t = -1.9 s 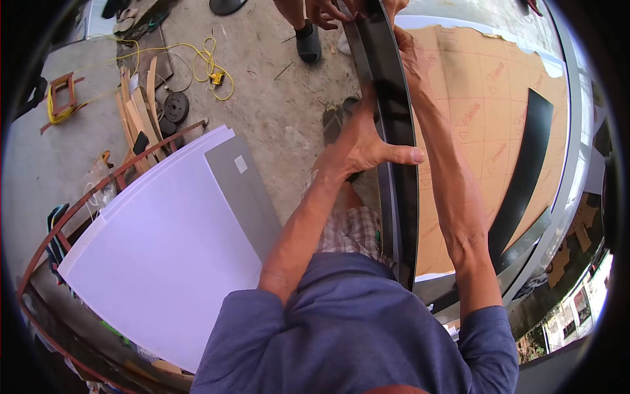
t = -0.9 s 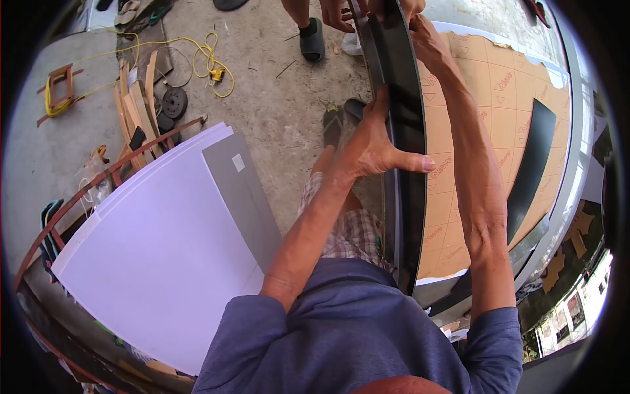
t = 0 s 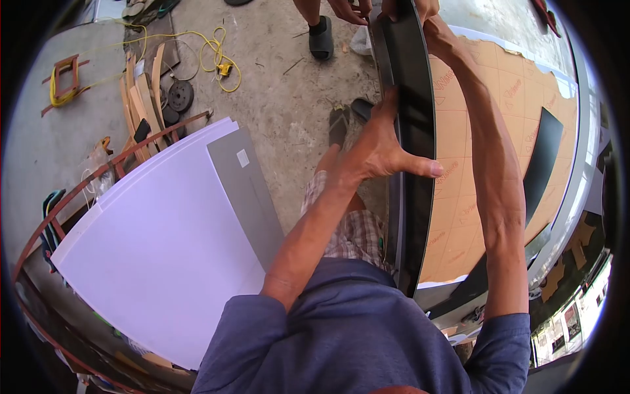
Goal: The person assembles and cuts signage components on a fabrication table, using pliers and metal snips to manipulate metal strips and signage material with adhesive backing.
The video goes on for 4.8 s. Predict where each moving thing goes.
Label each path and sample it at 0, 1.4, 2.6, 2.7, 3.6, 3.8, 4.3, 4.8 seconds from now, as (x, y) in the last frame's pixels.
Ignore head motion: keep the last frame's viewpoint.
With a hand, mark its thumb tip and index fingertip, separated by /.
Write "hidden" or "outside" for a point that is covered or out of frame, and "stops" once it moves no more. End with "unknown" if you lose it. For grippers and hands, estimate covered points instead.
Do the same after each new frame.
long black metal edging strip: (416, 138) (397, 153) (404, 240) stops
left hand: (437, 172)/(412, 84) (444, 169)/(415, 93) (383, 145)/(387, 118) (367, 159)/(367, 138) (330, 292)/(340, 280) (327, 299)/(336, 289) (327, 312)/(331, 305) (313, 309)/(319, 301)
right hand: (394, 22)/(398, 23) (415, 145)/(407, 122) (386, 330)/(379, 320) (348, 303)/(341, 290) (280, 280)/(278, 273) (279, 272)/(276, 266) (284, 286)/(283, 279) (269, 309)/(269, 304)

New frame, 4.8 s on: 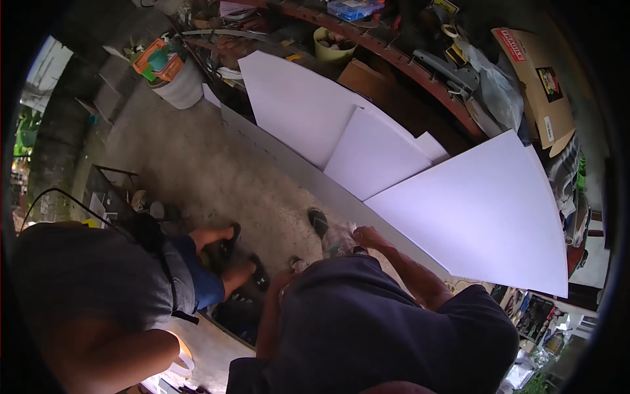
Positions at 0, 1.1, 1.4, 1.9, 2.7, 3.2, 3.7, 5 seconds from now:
small white glue bottle with thin nozzle: hidden (335, 41) (310, 63) (282, 102) (284, 242) (315, 298) (294, 257) (294, 369)
left hand: (300, 273)/(293, 269) (256, 214)/(258, 214) (254, 172)/(257, 171) (275, 114)/(266, 100) (288, 232)/(288, 227) (297, 293)/(314, 289) (284, 249)/(291, 238) (288, 386)/(282, 375)
right hand: (353, 236)/(353, 234) (349, 37)/(348, 36) (324, 57)/(323, 57) (292, 70)/(286, 74) (278, 229)/(281, 226) (290, 278)/(295, 277) (270, 240)/(274, 238) (287, 335)/(276, 335)

